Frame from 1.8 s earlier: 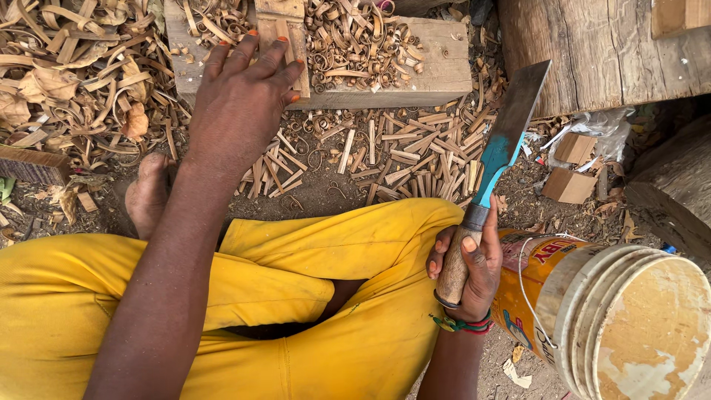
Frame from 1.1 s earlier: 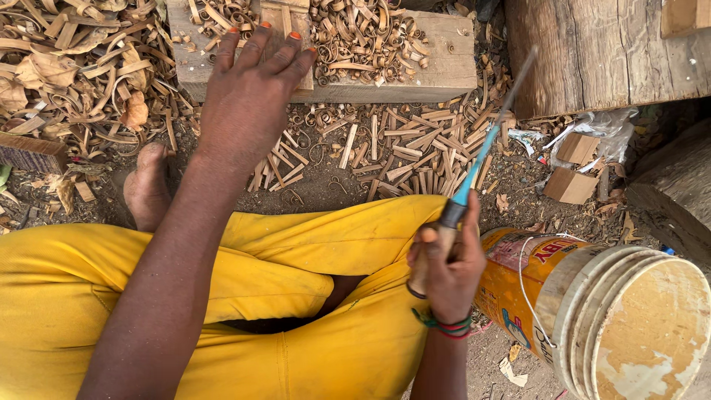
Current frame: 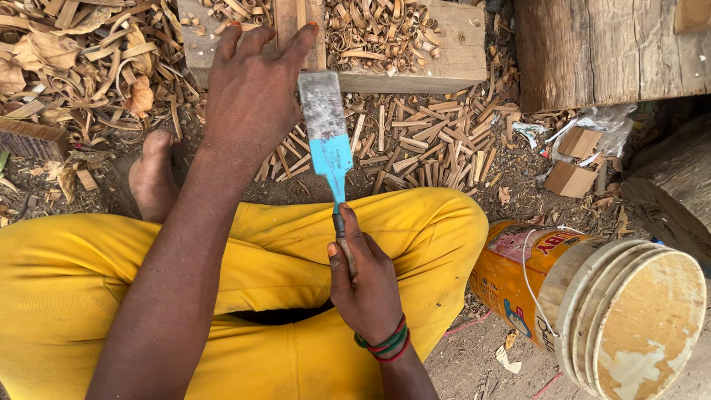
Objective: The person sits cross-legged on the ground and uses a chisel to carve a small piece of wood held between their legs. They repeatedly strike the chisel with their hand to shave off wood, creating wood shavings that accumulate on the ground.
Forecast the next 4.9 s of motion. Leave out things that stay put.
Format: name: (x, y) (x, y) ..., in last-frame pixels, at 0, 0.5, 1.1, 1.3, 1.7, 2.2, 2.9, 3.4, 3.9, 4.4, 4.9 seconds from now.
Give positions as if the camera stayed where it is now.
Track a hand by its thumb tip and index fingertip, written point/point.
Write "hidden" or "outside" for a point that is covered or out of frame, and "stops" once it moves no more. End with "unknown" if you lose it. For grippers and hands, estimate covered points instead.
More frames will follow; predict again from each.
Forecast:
wide chisel with blue-painted blade and wooden handle: (333, 166) (325, 165) (325, 161) (319, 159) (309, 93) (384, 148) (333, 167) stops
left hand: (281, 83)/(307, 26) (279, 85)/(304, 25) (299, 92)/(331, 41) (366, 165)/(413, 155) (366, 97)/(400, 95) (234, 38)/(278, 11) (280, 77)/(303, 47) (285, 80)/(302, 45) (286, 84)/(303, 44) (284, 84)/(301, 44) (288, 77)/(311, 49)
right hand: (334, 247)/(345, 205) (328, 249)/(337, 205) (327, 240)/(335, 197) (320, 242)/(332, 202) (305, 182)/(312, 145) (341, 235)/(381, 184) (334, 250)/(347, 210) (332, 251)/(345, 209) (333, 250)/(344, 209) (341, 236)/(349, 205) (338, 236)/(344, 200)

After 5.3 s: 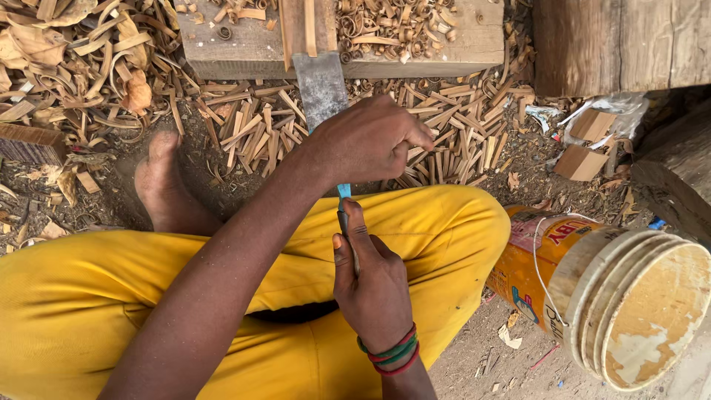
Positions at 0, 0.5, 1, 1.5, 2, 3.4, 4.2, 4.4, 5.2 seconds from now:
wide chisel with blue-painted blade and wooden handle: (334, 156) (322, 54) (331, 107) (341, 142) (325, 113) (371, 140) (349, 154) (348, 153) (340, 152)
thin pale wooden strip: (310, 24) (310, 24) (310, 24) (310, 24) (310, 24) (324, 4) (323, 11) (321, 11) hidden
left hand: (384, 148)/(419, 159) (381, 61)/(418, 59) (363, 34)/(404, 35) (271, 36)/(277, 19) (324, 89)/(323, 69) (301, 49)/(332, 19) (309, 72)/(332, 10) (302, 74)/(332, 9) (294, 72)/(333, 6)
right hand: (337, 243)/(351, 198) (313, 145)/(323, 106) (328, 182)/(345, 137) (342, 231)/(351, 188) (321, 195)/(335, 149) (359, 222)/(378, 181) (349, 239)/(361, 197) (349, 240)/(361, 197) (341, 238)/(352, 199)

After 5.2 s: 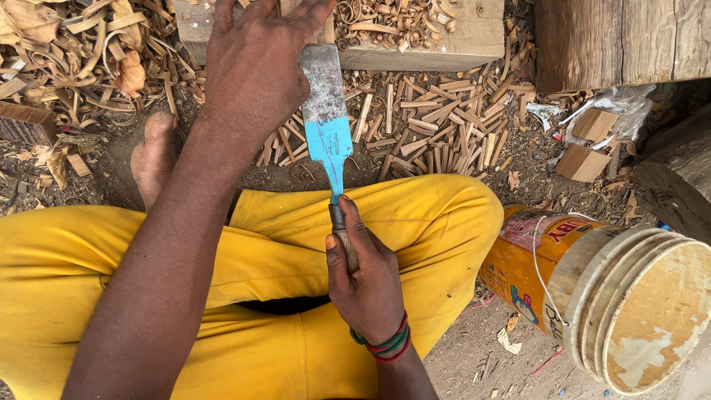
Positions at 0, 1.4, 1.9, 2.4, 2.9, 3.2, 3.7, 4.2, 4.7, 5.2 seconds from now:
wide chisel with blue-painted blade and wooden handle: (331, 149) (332, 149) (332, 150) (330, 150) (326, 149) (320, 131) (317, 73) (362, 161) (351, 153) (344, 153)
left hand: (287, 67)/outside (289, 54)/outside (286, 53)/outside (287, 52)/outside (342, 135)/(344, 96) (340, 119)/(341, 81) (325, 65)/(344, 21) (273, 37)/(297, 6) (283, 58)/(312, 24) (280, 59)/(310, 27)
right hand: (331, 237)/(343, 197) (331, 238)/(344, 199) (332, 240)/(344, 200) (329, 237)/(342, 193) (325, 238)/(334, 197) (316, 222)/(323, 182) (313, 157)/(321, 111) (357, 244)/(377, 199) (350, 240)/(364, 199) (345, 240)/(357, 199)

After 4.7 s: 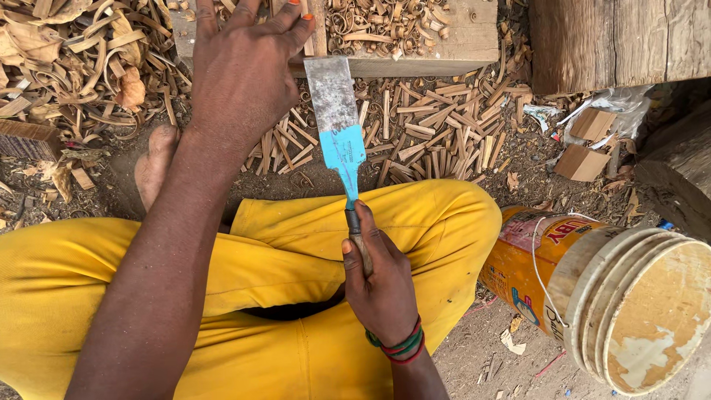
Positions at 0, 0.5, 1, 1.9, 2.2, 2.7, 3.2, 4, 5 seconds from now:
wide chisel with blue-painted blade and wooden handle: (345, 158) (339, 157) (333, 157) (335, 152) (344, 146) (341, 144) (331, 150) (307, 81) (323, 133)
thin pale wooden strip: (308, 27) (308, 29) (306, 29) (302, 27) (303, 25) (301, 25) (298, 9) stops
left hand: (277, 63)/(304, 30) (274, 65)/(302, 32) (271, 64)/(299, 33) (270, 58)/(299, 24) (269, 62)/(296, 22) (267, 57)/(296, 23) (368, 150)/(414, 146) (355, 67)/(405, 63) (316, 124)/(316, 98)
right hand: (347, 244)/(360, 203) (341, 245)/(353, 203) (338, 246)/(349, 203) (343, 232)/(353, 198) (358, 223)/(362, 195) (353, 220)/(358, 189) (336, 232)/(345, 192) (298, 168)/(311, 126) (317, 217)/(327, 179)

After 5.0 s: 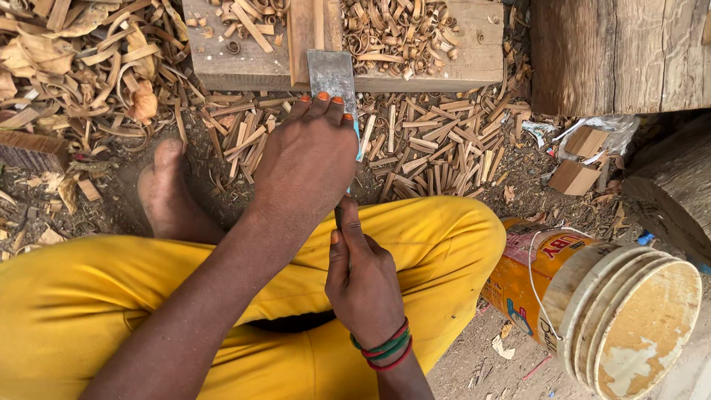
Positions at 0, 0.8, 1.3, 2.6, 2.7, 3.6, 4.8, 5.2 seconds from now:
wide chisel with blue-painted blade and wooden handle: (342, 153) (383, 160) (338, 137) (361, 172) (358, 169) (344, 134) (390, 147) (367, 168)
left hand: (335, 144)/(335, 118) (269, 58)/(274, 21) (328, 121)/(325, 111) (292, 84)/(324, 35) (294, 80)/(325, 38) (339, 102)/(339, 73) (320, 88)/(340, 59) (299, 81)/(344, 42)
right hand: (335, 237)/(345, 199) (373, 237)/(387, 196) (333, 224)/(344, 181) (362, 249)/(373, 211) (362, 248)/(370, 210) (341, 214)/(351, 172) (383, 221)/(396, 185) (361, 246)/(380, 202)

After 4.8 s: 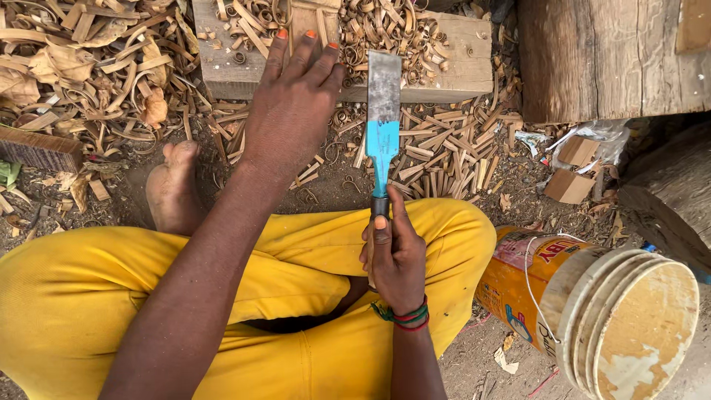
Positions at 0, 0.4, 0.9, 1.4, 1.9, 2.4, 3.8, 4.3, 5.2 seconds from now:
wide chisel with blue-painted blade and wooden handle: (382, 150) (361, 170) (359, 176) (346, 174) (343, 174) (345, 173) (328, 121) (327, 105) (346, 173)
left hand: (316, 96)/(335, 68) (296, 89)/(338, 52) (296, 93)/(333, 38) (304, 103)/(331, 32) (303, 103)/(333, 32) (300, 99)/(332, 32) (375, 112)/(412, 112) (364, 95)/(403, 78) (300, 87)/(320, 53)
right hand: (376, 220)/(389, 187) (355, 246)/(374, 203) (355, 257)/(369, 216) (346, 258)/(360, 216) (342, 259)/(357, 217) (349, 247)/(356, 214) (320, 201)/(333, 161) (321, 185)/(336, 141) (349, 245)/(356, 212)

